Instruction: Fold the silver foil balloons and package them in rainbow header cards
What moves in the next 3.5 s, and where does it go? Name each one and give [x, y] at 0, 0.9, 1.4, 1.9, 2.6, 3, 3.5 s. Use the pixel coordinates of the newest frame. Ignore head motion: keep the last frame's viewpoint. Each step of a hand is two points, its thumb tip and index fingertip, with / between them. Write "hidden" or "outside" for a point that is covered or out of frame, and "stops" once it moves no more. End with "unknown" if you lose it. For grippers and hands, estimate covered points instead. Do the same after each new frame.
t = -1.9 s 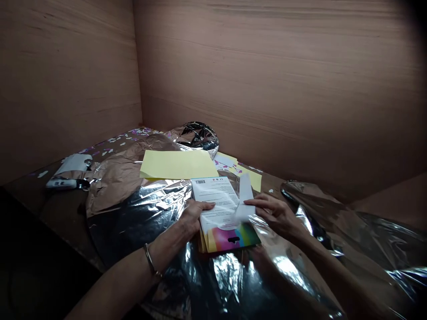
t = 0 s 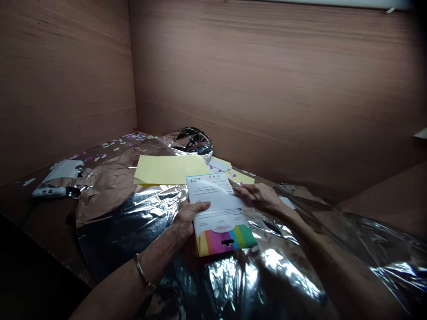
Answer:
stack of rainbow header cards: [219, 214] [241, 232] [239, 228] [230, 217] [226, 223] [256, 213] [236, 258]
left hand: [212, 205]/[208, 197] [223, 216]/[234, 216] [222, 217]/[230, 209] [224, 210]/[222, 195] [229, 217]/[231, 203] [224, 208]/[216, 203] [210, 217]/[205, 228]

